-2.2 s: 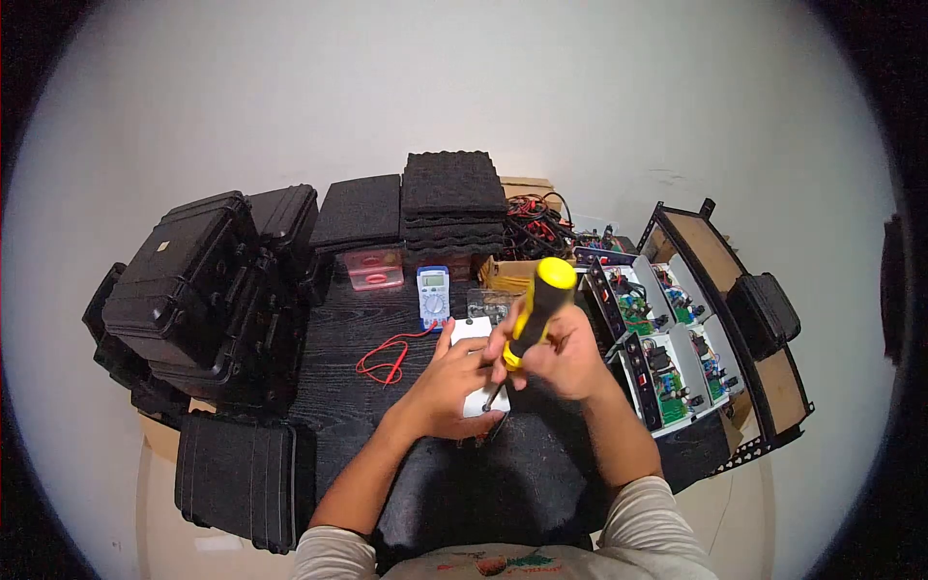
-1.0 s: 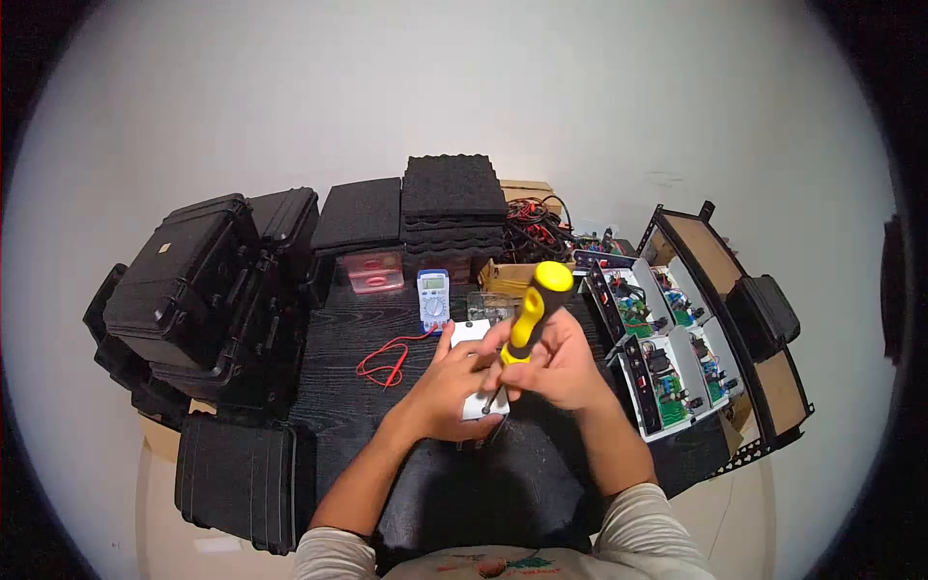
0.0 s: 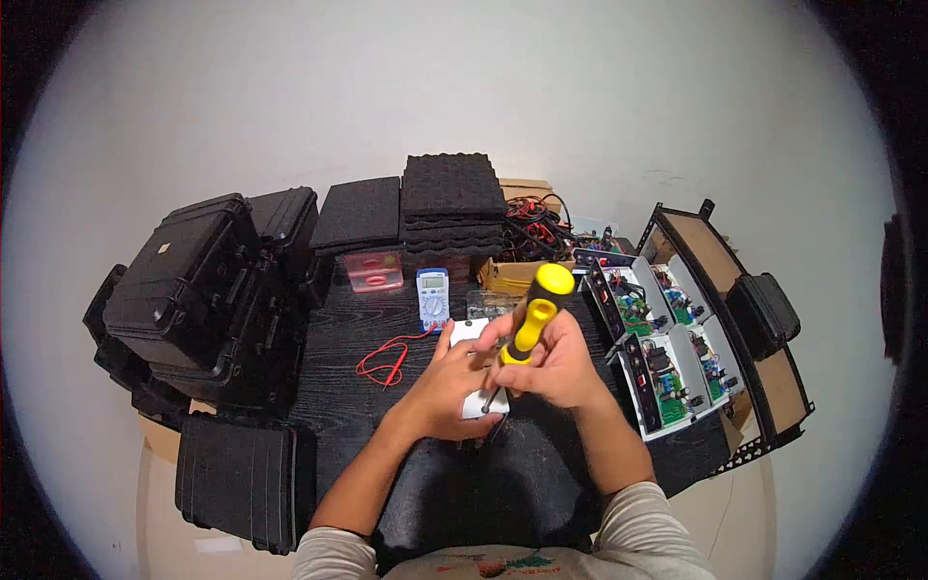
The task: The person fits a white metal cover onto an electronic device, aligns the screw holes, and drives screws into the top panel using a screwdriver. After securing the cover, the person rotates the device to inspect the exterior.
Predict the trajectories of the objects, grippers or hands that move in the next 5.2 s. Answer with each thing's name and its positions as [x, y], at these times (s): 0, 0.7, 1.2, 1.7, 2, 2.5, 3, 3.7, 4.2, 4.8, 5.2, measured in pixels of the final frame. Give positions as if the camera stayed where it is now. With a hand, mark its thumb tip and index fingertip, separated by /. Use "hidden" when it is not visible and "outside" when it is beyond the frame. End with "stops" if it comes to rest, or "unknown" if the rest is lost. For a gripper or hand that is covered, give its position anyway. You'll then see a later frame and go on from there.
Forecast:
yellow and black screwdriver: [526, 335] [512, 329] [518, 323] [531, 209] [518, 214] [508, 245] [504, 252] stops
electronic device with white metal cover: [478, 380] [478, 380] [478, 380] [478, 379] [479, 378] [478, 378] [478, 377] [510, 375] [493, 411] [478, 420] [476, 422]
left hand: [491, 416]/[500, 381] [495, 418]/[502, 377] [492, 417]/[509, 375] [485, 410]/[512, 377] [484, 411]/[511, 377] [485, 411]/[510, 377] [491, 408]/[510, 357] [497, 440]/[487, 346] [484, 456]/[510, 366] [470, 461]/[502, 386] [485, 445]/[491, 381]
right hand: [504, 358]/[493, 316] [509, 359]/[493, 322] [512, 347]/[498, 313] [519, 215]/[520, 209] [506, 222]/[511, 214] [501, 252]/[511, 237] [514, 279]/[523, 254] [540, 391]/[542, 356] [563, 377]/[542, 363] [527, 396]/[526, 379] [494, 466]/[489, 390]

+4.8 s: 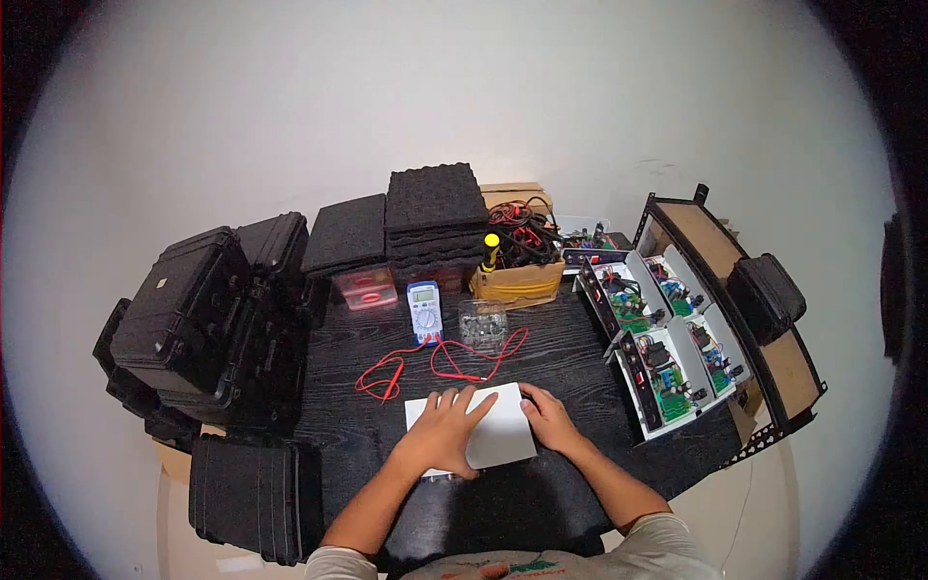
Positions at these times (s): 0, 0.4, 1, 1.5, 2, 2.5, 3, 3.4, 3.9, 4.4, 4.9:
electronic device with white metal cover: [473, 429] [469, 432] [463, 432] [450, 402] [448, 400] [448, 395] [448, 397] [450, 396] [453, 395] [460, 393] [460, 394]
small black screw: hidden hidden hidden hidden hidden hidden hidden [464, 317] [460, 428] hidden hidden
left hand: [466, 469]/[493, 394] [479, 453]/[480, 391] [462, 426]/[465, 390] [439, 467]/[481, 411] [449, 464]/[479, 410] [447, 460]/[478, 404] [459, 450]/[478, 405] [463, 455]/[480, 407] [470, 471]/[485, 403] [483, 461]/[492, 403] [483, 457]/[492, 403]
right hand: [521, 402]/[521, 385] [491, 473]/[481, 399] [480, 471]/[443, 411] [466, 465]/[470, 360] [462, 459]/[465, 357] [484, 362]/[469, 333] [486, 313]/[491, 314] [470, 321]/[467, 313] [472, 438]/[470, 427] [477, 435]/[475, 427] [483, 436]/[476, 428]

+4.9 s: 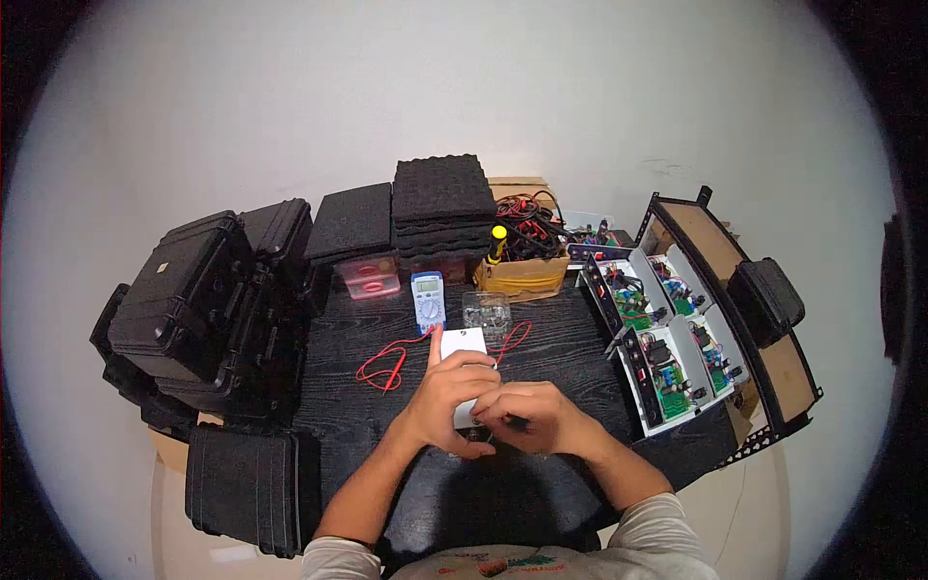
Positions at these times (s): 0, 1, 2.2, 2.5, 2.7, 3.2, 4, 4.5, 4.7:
left hand: [488, 449]/[499, 395] [480, 442]/[496, 397] [458, 311]/[493, 336] [451, 300]/[489, 334] [452, 295]/[493, 331] [443, 290]/[493, 332] [439, 285]/[496, 326] [439, 284]/[497, 321] [436, 282]/[494, 303]
right hand: [490, 429]/[483, 419] [476, 397]/[487, 388] [483, 311]/[484, 307] [479, 317]/[479, 313] [481, 316]/[480, 312] [492, 293]/[489, 295] [465, 335]/[468, 326] stops

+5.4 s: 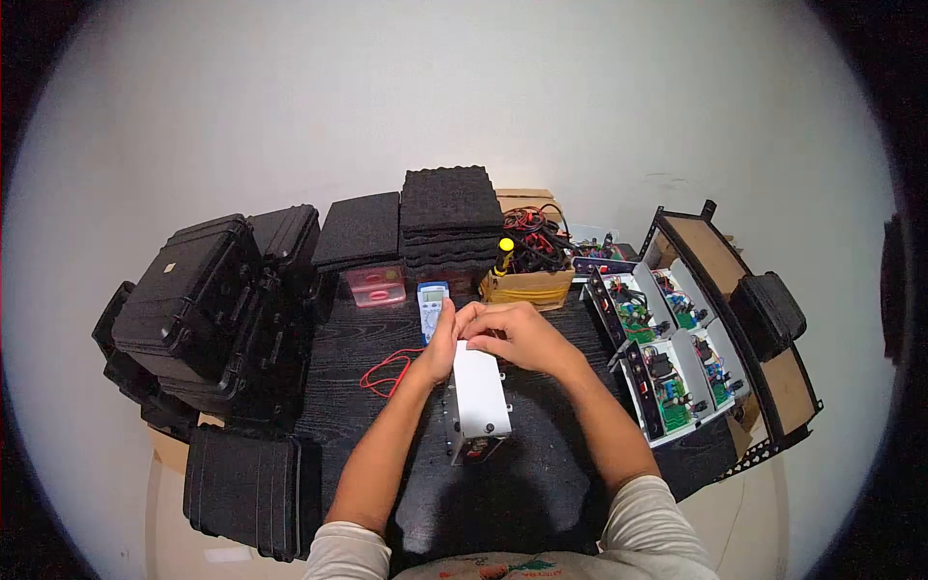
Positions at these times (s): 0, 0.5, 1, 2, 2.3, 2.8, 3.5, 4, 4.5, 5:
yellow and black screwdriver: [500, 265] [500, 265] [551, 235] [510, 254] [499, 254] [499, 255] [496, 252] stops
left hand: [443, 294]/[495, 318] [447, 295]/[491, 330] [470, 341]/[495, 341] [472, 332]/[494, 337] [465, 316]/[490, 326] [439, 321]/[466, 321] [456, 299]/[493, 347] [453, 301]/[493, 345] stops
right hand: [472, 349]/[470, 337] [508, 259]/[520, 255] [554, 227]/[551, 215] [495, 255]/[501, 236] [491, 269]/[487, 248] [496, 264]/[482, 251] [486, 271]/[479, 247] [486, 272]/[490, 251] [480, 272]/[484, 250] [473, 273]/[487, 249]

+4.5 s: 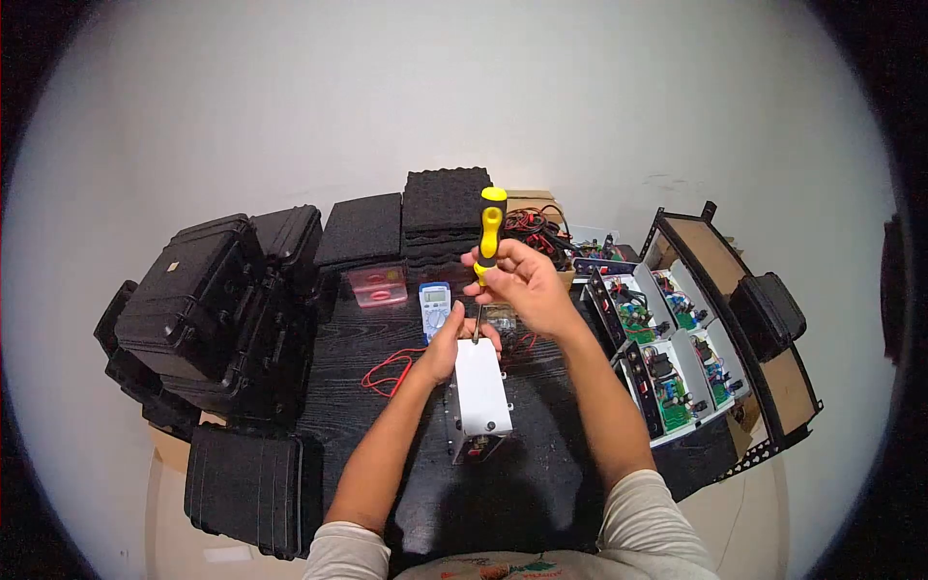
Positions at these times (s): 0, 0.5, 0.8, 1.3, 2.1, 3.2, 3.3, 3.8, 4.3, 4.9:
yellow and black screwdriver: [487, 249] [492, 253] [491, 249] [493, 253] [491, 257] [561, 351] [564, 354] [560, 372] [552, 370] [560, 367]
left hand: [453, 299]/[495, 347] [449, 301]/[497, 343] [435, 323]/[473, 323] [490, 435]/[506, 404] [492, 430]/[505, 403] [490, 432]/[509, 409] [491, 432]/[509, 408] [491, 436]/[512, 406] [496, 439]/[513, 408] [502, 438]/[511, 408]
right hand: [481, 272]/[485, 250] [474, 273]/[488, 249] [484, 271]/[479, 251] [484, 277]/[484, 255] [482, 277]/[479, 251] [553, 366]/[554, 310] [552, 372]/[560, 317] [545, 402]/[543, 356] [539, 395]/[527, 353] [524, 406]/[541, 357]

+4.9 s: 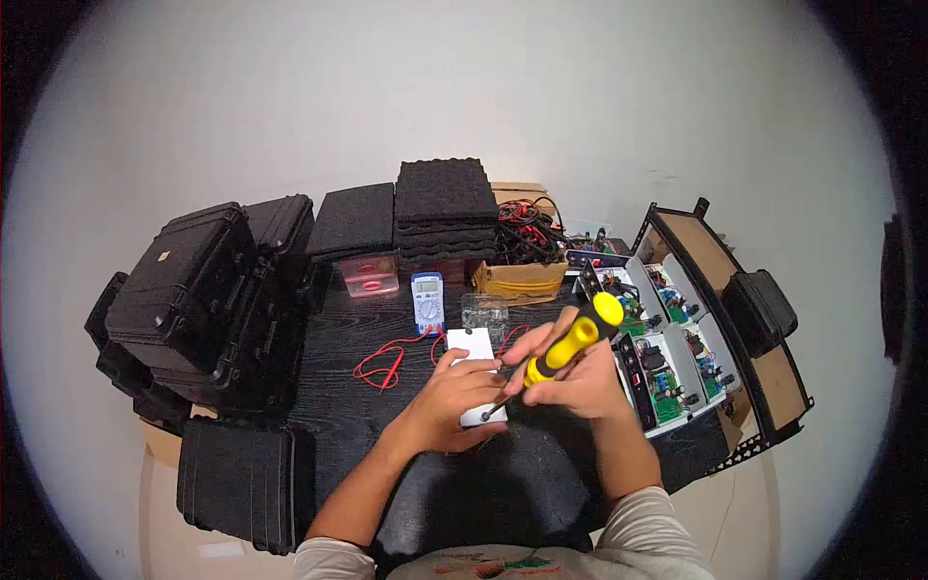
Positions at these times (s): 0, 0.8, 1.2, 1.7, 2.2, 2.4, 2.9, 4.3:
yellow and black screwdriver: [557, 357] [551, 361] [560, 362] [560, 358] [564, 362] [557, 355] [555, 355] [541, 223]
right hand: [521, 396]/[537, 346] [547, 394]/[525, 356] [523, 400]/[543, 345] [526, 396]/[539, 345] [533, 399]/[551, 350] [540, 394]/[544, 351] [544, 386]/[535, 337] [529, 221]/[530, 211]

